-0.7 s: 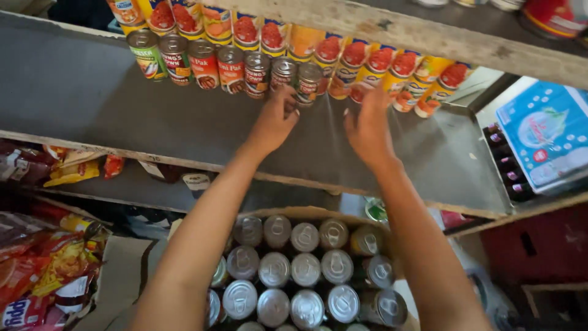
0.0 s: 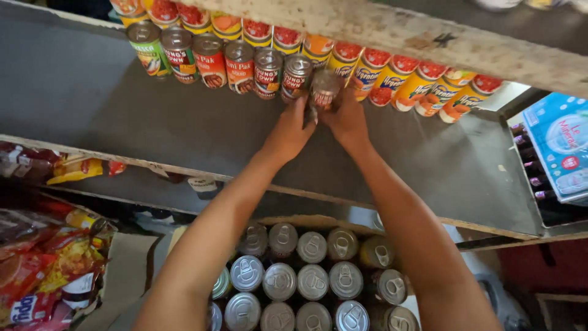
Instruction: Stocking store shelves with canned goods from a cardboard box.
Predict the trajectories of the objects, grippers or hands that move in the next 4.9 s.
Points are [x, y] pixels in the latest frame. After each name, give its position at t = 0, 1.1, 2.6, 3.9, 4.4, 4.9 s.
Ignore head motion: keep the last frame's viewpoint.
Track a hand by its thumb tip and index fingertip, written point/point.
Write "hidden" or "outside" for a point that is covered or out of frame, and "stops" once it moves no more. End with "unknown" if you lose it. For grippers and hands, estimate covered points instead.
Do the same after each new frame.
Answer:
Young's Town sardine can: [323, 90] outside hidden hidden hidden hidden
Young's Town sardine can: [295, 78] [295, 78] [295, 78] [296, 75] [422, 100] outside
left hand: [314, 121]/[306, 93] outside outside [296, 95]/[286, 71] [408, 147]/[402, 46] outside
right hand: [318, 109]/[335, 82] outside outside [297, 101]/[315, 81] [398, 138]/[439, 87] outside

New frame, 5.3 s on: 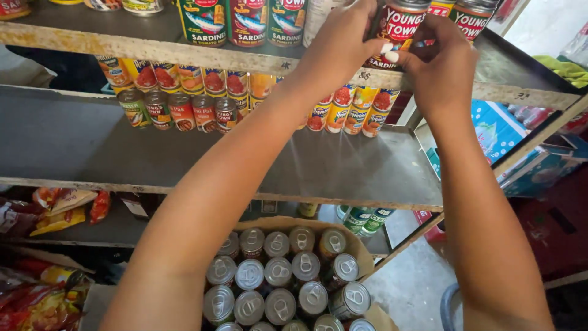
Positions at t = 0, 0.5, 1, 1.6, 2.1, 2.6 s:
Young's Town sardine can: [400, 30] [390, 38] hidden hidden hidden hidden
left hand: [391, 40]/[386, 10] [377, 49]/[371, 22] unknown
right hand: [396, 57]/[418, 24] [399, 58]/[413, 48] [417, 47]/[437, 39] [272, 137]/[273, 123] [231, 132]/[238, 119] [224, 132]/[233, 120]

